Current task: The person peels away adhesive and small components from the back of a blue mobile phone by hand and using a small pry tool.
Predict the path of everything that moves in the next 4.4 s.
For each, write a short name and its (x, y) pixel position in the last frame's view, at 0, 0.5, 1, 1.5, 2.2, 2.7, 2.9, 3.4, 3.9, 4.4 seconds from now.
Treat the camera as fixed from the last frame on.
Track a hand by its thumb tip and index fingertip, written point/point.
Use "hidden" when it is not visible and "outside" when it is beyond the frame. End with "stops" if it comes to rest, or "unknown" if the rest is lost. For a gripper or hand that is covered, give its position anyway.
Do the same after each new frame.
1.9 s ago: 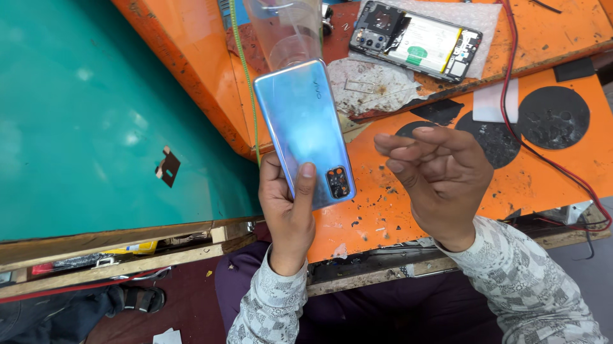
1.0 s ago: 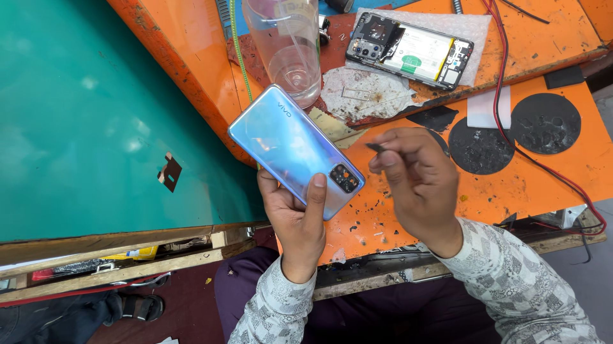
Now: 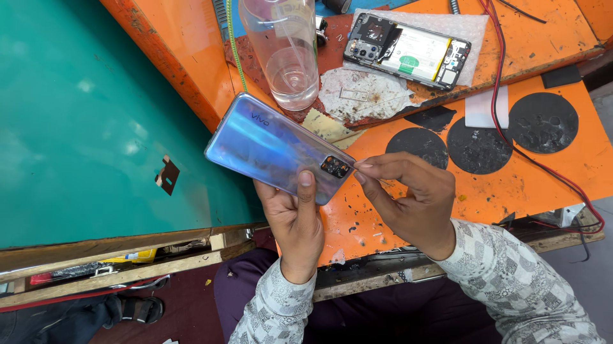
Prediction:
small thin metal pry blade: (355, 167) (356, 169) (356, 173) (354, 172) (359, 173) (356, 172) (357, 173) (359, 175) (389, 176) (356, 178)
left hand: (307, 176)/(268, 146) (313, 178)/(285, 154) (314, 181)/(284, 157) (318, 185)/(290, 164) (313, 176)/(283, 145) (312, 177)/(279, 148) (314, 178)/(282, 151) (319, 182)/(289, 154) (311, 175)/(278, 143) (302, 171)/(278, 144)
right hand: (361, 175)/(366, 167) (362, 177)/(370, 175) (363, 179)/(370, 177) (359, 180)/(365, 180) (368, 179)/(370, 173) (363, 178)/(369, 176) (362, 178)/(371, 179) (368, 182)/(372, 181) (374, 179)/(379, 176) (360, 183)/(365, 179)

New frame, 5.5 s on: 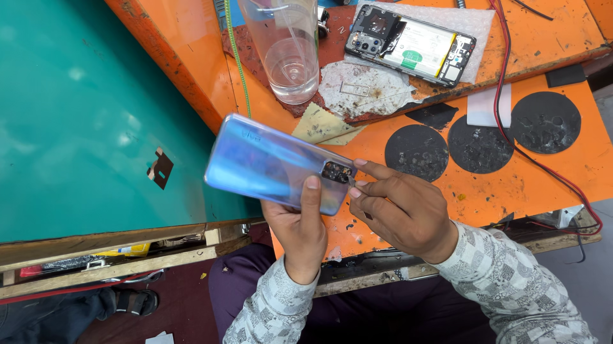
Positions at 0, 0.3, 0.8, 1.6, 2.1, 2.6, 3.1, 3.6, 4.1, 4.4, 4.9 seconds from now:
blue Vivo phone back cover: (280, 165) (286, 180) (291, 199) (294, 203) (291, 200) (308, 209) (298, 203) (299, 205) (292, 196) stops
small thin metal pry blade: (357, 188) (360, 187) (360, 188) (363, 194) (368, 201) (368, 193) (375, 193) (375, 190) (372, 187) (369, 184) (377, 187)
left hand: (312, 181)/(291, 163) (318, 187)/(311, 177) (325, 200)/(327, 191) (327, 206)/(331, 195) (323, 202)/(319, 189) (342, 202)/(347, 197) (330, 205)/(335, 203) (331, 210)/(335, 207) (318, 204)/(317, 192) (319, 205)/(321, 196) (328, 207)/(330, 208)
right hand: (349, 197)/(360, 193) (347, 198)/(362, 194) (352, 193)/(368, 196) (353, 189)/(370, 196) (353, 194)/(370, 197) (353, 186)/(369, 190) (363, 180)/(382, 187) (363, 181)/(385, 191) (363, 184)/(386, 193) (362, 181)/(387, 189) (367, 180)/(391, 189)

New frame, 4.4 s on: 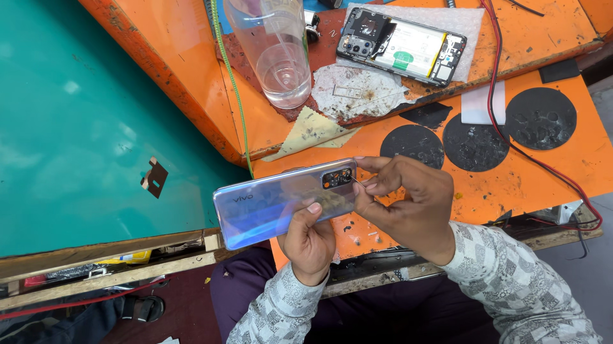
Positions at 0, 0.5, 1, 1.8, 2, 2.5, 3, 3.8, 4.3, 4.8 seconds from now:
small thin metal pry blade: (362, 187) (371, 190) (374, 180) (386, 186) (387, 186) (385, 188) (374, 193) (368, 194) (364, 193) (368, 204)
left hand: (314, 209)/(316, 200) (324, 211)/(326, 212) (311, 209)/(313, 206) (312, 211)/(316, 209) (313, 215)/(317, 213) (315, 213)/(316, 210) (313, 214)/(317, 219) (316, 216)/(319, 222) (318, 216)/(317, 227) (319, 221)/(317, 230)
right hand: (356, 184)/(380, 192) (360, 183)/(385, 192) (365, 182)/(384, 184) (371, 188)/(387, 186) (372, 187)/(390, 187) (369, 187)/(387, 187) (359, 189)/(380, 192) (358, 194)/(386, 202) (364, 197)/(391, 203) (373, 208)/(392, 203)

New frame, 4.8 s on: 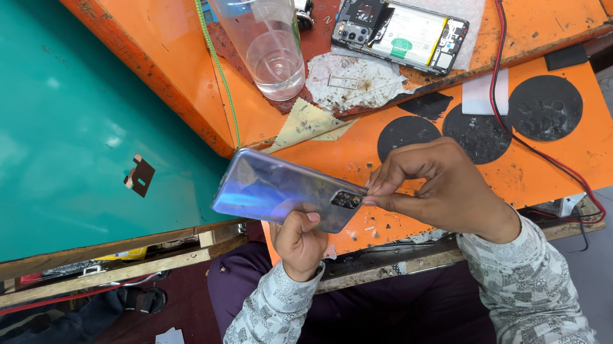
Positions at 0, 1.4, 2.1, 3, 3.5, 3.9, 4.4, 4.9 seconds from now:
blue Vivo phone back cover: (288, 192) (294, 189) (291, 183) (282, 181) (282, 180) (279, 182) (279, 184) (278, 189)
small thin metal pry blade: (366, 198) (360, 198) (369, 195) (389, 153) (364, 170) (350, 181) (347, 184) (348, 189)
left hand: (317, 215)/(314, 224) (322, 211)/(317, 221) (312, 206)/(310, 220) (299, 204)/(297, 210) (299, 204)/(297, 207) (303, 204)/(303, 213) (306, 205)/(305, 215) (303, 212)/(300, 223)
right hand: (372, 202)/(391, 197) (363, 205)/(387, 198) (375, 193)/(392, 184) (377, 157)/(394, 156) (365, 181)/(370, 129) (357, 184)/(358, 176) (348, 187)/(363, 188) (357, 195)/(368, 191)

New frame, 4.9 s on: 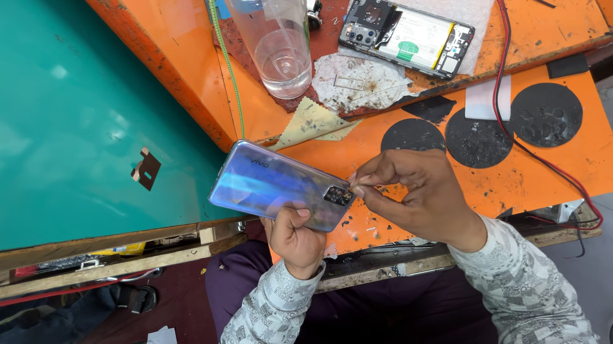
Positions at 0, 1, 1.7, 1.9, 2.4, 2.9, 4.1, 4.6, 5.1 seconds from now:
blue Vivo phone back cover: (282, 186) (286, 182) (283, 185) (280, 187) (287, 187) (293, 185) (295, 179) (297, 184) (289, 178)
small thin metal pry blade: (352, 187) (358, 194) (358, 191) (358, 193) (356, 193) (357, 198) (366, 205) (356, 200) (361, 206)
left hand: (306, 210)/(303, 221) (303, 206)/(301, 220) (309, 207)/(307, 217) (306, 206)/(304, 220) (306, 209)/(304, 221) (308, 209)/(306, 222) (302, 208)/(294, 193) (311, 211)/(306, 222) (300, 204)/(301, 212)
right hand: (362, 194)/(373, 190) (366, 198)/(374, 192) (368, 195)/(374, 189) (368, 197)/(373, 191) (363, 194)/(370, 191) (364, 200)/(371, 197) (376, 208)/(371, 200) (362, 200)/(363, 193) (370, 206)/(366, 200)

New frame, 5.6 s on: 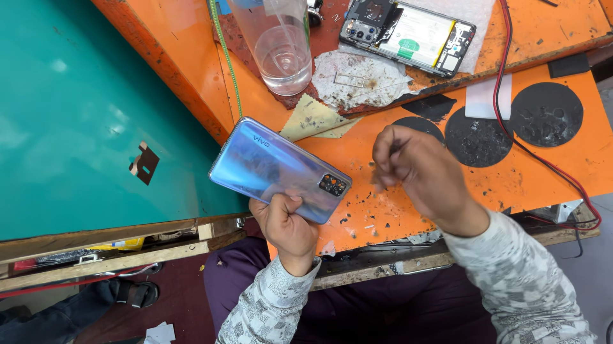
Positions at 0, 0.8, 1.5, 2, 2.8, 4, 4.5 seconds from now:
blue Vivo phone back cover: (280, 171) (276, 175) (281, 192) (270, 180) (272, 176) (276, 168) (283, 168)
small thin metal pry blade: hidden hidden (349, 202) (355, 206) (347, 221) hidden hidden
left hand: (292, 198)/(287, 196) (300, 200)/(297, 210) (300, 210)/(301, 223) (292, 199)/(294, 208) (291, 201)/(293, 207) (283, 190)/(277, 189) (282, 190)/(274, 188)
right hand: (390, 154)/(377, 159) (344, 191)/(337, 176) (346, 197)/(350, 187) (331, 195)/(338, 166) (342, 210)/(342, 201) (335, 204)/(331, 194) (344, 212)/(344, 207)

